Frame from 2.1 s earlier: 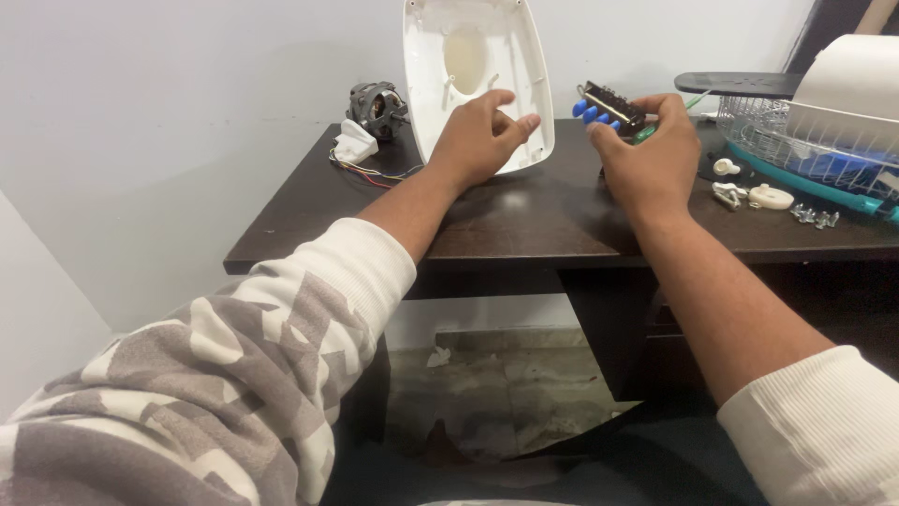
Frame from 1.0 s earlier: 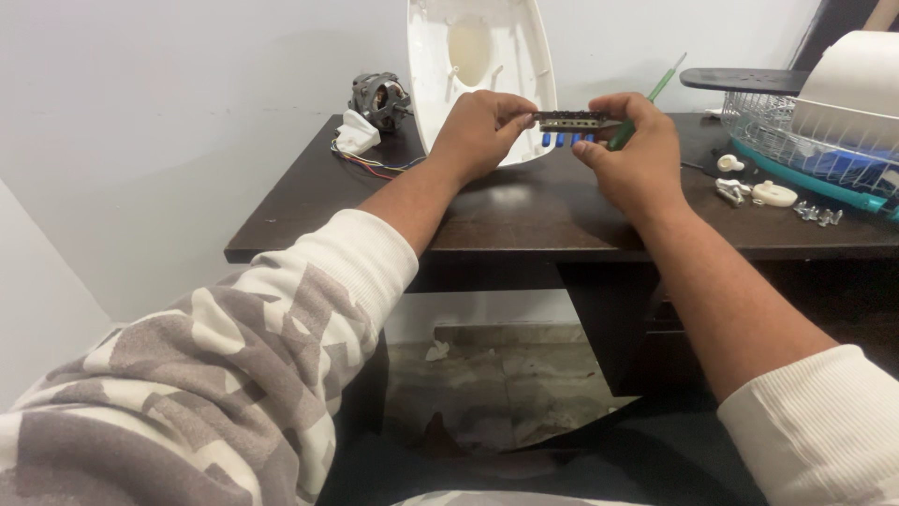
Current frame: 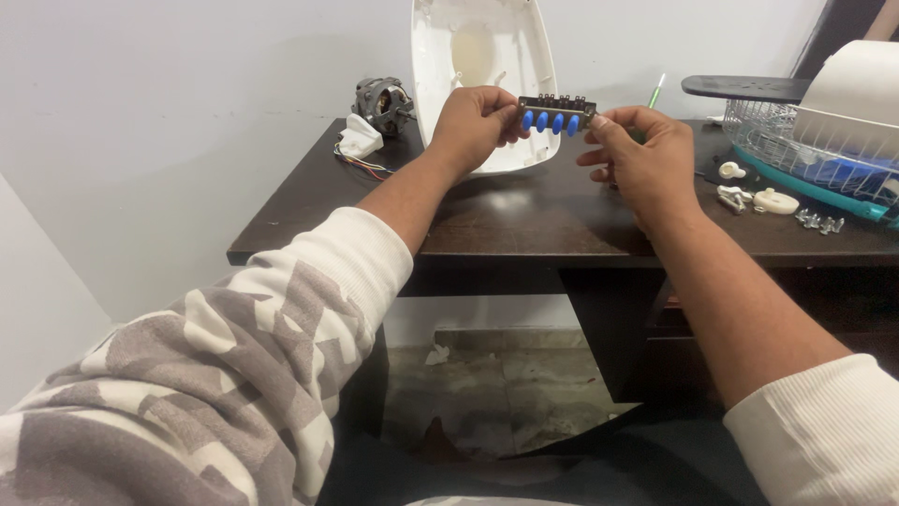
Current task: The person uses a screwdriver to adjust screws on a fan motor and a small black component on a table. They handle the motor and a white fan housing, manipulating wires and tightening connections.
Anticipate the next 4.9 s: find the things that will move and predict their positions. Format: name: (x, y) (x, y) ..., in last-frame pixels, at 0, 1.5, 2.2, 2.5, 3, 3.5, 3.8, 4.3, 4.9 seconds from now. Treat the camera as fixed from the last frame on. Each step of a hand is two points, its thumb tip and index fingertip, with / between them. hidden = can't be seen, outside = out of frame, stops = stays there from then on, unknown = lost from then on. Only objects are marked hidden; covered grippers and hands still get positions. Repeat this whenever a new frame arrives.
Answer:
black switch assembly with blue buttons: (555, 112) (533, 131) (531, 127) (539, 122) (554, 115) (557, 119) (555, 123) (551, 116) (556, 124)
green screwdriver: (653, 103) (582, 120) (601, 111) (622, 110) (632, 107) (622, 109) (614, 111) (619, 108) (650, 104)
left hand: (517, 107)/(524, 116) (526, 81)/(531, 136) (514, 84)/(527, 127) (516, 82)/(533, 116) (506, 88)/(546, 109) (518, 77)/(553, 112) (520, 79)/(553, 118) (518, 77)/(532, 108) (514, 91)/(527, 122)
right hand: (598, 119)/(592, 124) (544, 180)/(557, 168) (553, 168)/(559, 160) (570, 151)/(575, 146) (581, 134)/(579, 142) (574, 146)/(576, 155) (574, 156)/(573, 162) (571, 145)/(572, 156) (589, 130)/(591, 132)

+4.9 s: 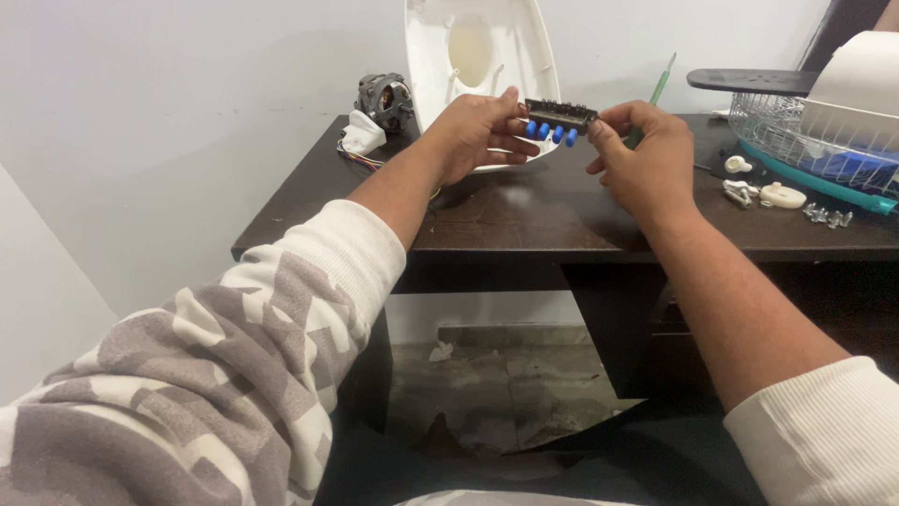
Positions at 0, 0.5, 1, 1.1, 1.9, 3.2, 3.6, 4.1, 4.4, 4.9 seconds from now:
black switch assembly with blue buttons: (558, 119) (564, 131) (557, 142) (556, 145) (546, 160) (546, 156) (548, 160) (548, 169) stops
green screwdriver: (653, 98) (672, 107) hidden hidden hidden (629, 143) (633, 145) (643, 138) (638, 140) (632, 144)
left hand: (515, 87)/(529, 118) (540, 111)/(539, 123) (520, 150)/(517, 154) (517, 159)/(514, 161) (528, 151)/(525, 142) (535, 161)/(539, 142) (537, 173)/(535, 148) (538, 189)/(543, 155) (550, 181)/(542, 159) (545, 192)/(542, 161)
right hand: (591, 125)/(594, 128) (604, 133)/(629, 99) (273, 113)/(292, 123) (262, 108)/(279, 116) (264, 96)/(268, 96) (617, 129)/(620, 136) (619, 136)/(616, 148) (630, 125)/(625, 135) (626, 127)/(620, 138) (620, 134)/(615, 147)

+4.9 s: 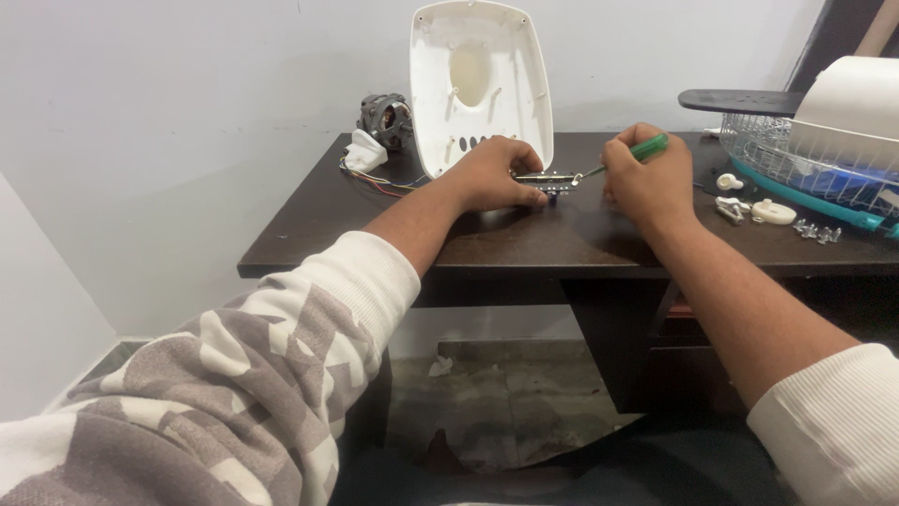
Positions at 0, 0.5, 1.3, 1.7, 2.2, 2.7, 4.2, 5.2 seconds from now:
black switch assembly with blue buttons: (546, 183) (549, 183) (550, 182) (552, 188) (553, 184) (555, 188) (550, 186) (563, 158)
green screwdriver: (625, 157) (619, 164) (624, 164) (618, 161) (620, 158) (621, 156) (595, 159) (638, 132)
left hand: (541, 203)/(537, 173) (545, 202)/(543, 176) (547, 202)/(547, 174) (548, 210)/(554, 176) (551, 207)/(554, 176) (549, 211)/(555, 177) (557, 206)/(555, 189) (549, 132)/(533, 135)
right hand: (614, 147)/(609, 159) (603, 155)/(600, 172) (611, 154)/(606, 171) (603, 152)/(600, 165) (610, 148)/(606, 159) (604, 148)/(603, 158) (583, 156)/(573, 161) (583, 171)/(591, 161)

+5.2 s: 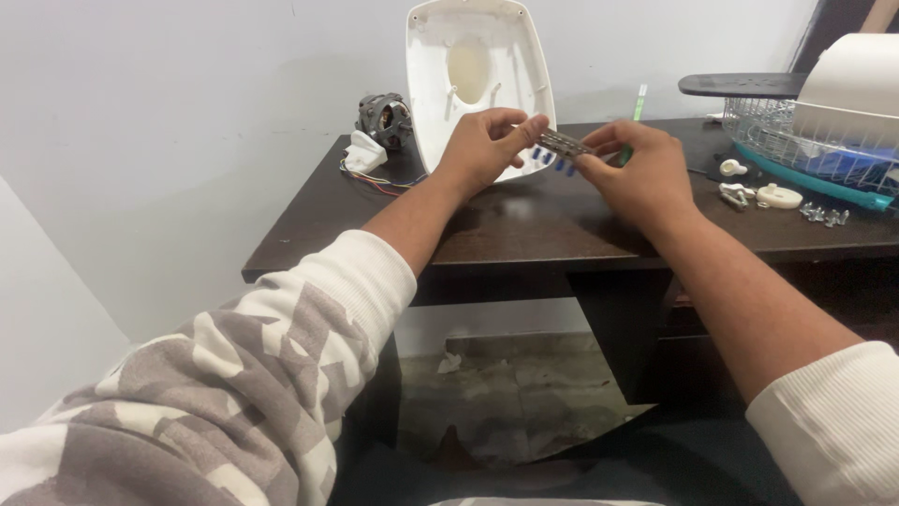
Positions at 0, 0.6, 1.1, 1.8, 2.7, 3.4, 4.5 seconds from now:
black switch assembly with blue buttons: (560, 149) (616, 107) (619, 146) (623, 154) stops
green screwdriver: (635, 118) (701, 83) (695, 100) (690, 83) (596, 105) (592, 117) (616, 86)
white fan base housing: (479, 90) (479, 90) (479, 90) (479, 90) (530, 80) (546, 70) (554, 59)
left hand: (544, 123)/(530, 127) (499, 130)/(501, 94) (495, 119)/(487, 75) (477, 103)/(464, 64) (504, 103)/(487, 72) (474, 89)/(406, 60) (390, 122)/(312, 71)
right hand: (581, 160)/(589, 151) (638, 106)/(647, 112) (642, 134)/(648, 134) (640, 123)/(641, 117) (555, 138)/(561, 135) (549, 157)/(574, 155) (576, 142)/(596, 72)

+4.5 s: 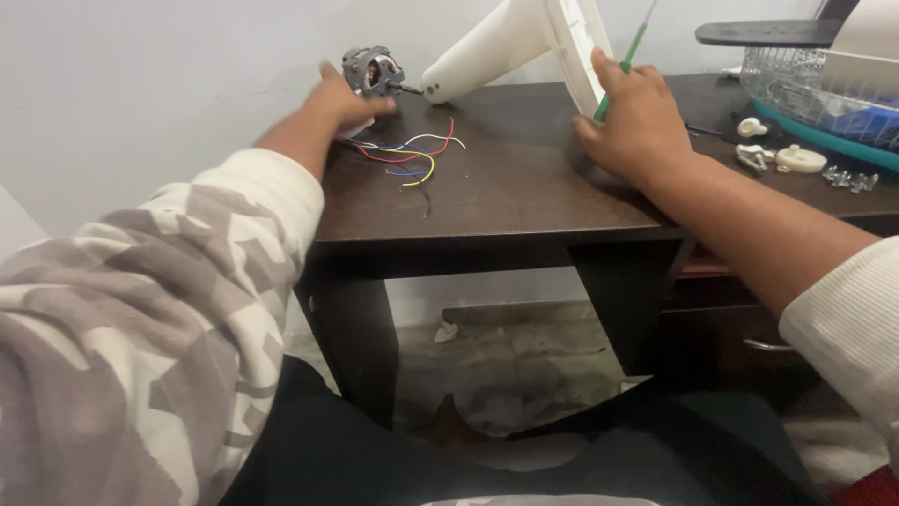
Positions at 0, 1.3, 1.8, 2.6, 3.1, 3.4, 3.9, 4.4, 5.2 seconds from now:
green screwdriver: (625, 63) (629, 70) (621, 83) (624, 92) (627, 97) (592, 42) (471, 119) (461, 124) (459, 127)
white fan base housing: (559, 34) (549, 54) stops
fan motor with colored wires: (371, 76) (399, 130) (408, 140) (418, 145) (415, 148) (411, 147) (422, 153) stops
left hand: (394, 107)/(315, 56) (456, 157)/(410, 124) (393, 82)/(358, 56) (402, 122)/(379, 138) (414, 135)/(366, 84) (423, 133)/(400, 116) (448, 157)/(394, 94) (446, 159)/(404, 109) (446, 161)/(404, 122)
right hand: (583, 123)/(605, 49) (592, 120)/(589, 63) (588, 113)/(586, 72) (597, 82)/(612, 40) (607, 84)/(624, 76) (599, 17)/(571, 37) (476, 104)/(466, 109) (472, 114)/(465, 126) (472, 112)/(461, 129)

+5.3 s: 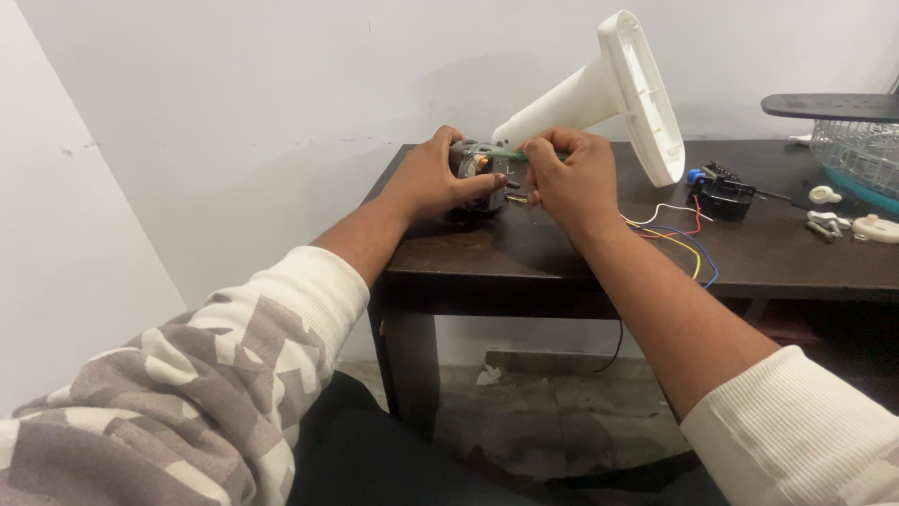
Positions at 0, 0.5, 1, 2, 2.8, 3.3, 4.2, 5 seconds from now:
right hand: (531, 142)/(518, 156) (525, 146)/(520, 164) (509, 152)/(514, 170) (530, 146)/(522, 168) (517, 157)/(519, 165) (515, 159)/(520, 158) (510, 165)/(516, 162) (518, 160)/(525, 162)

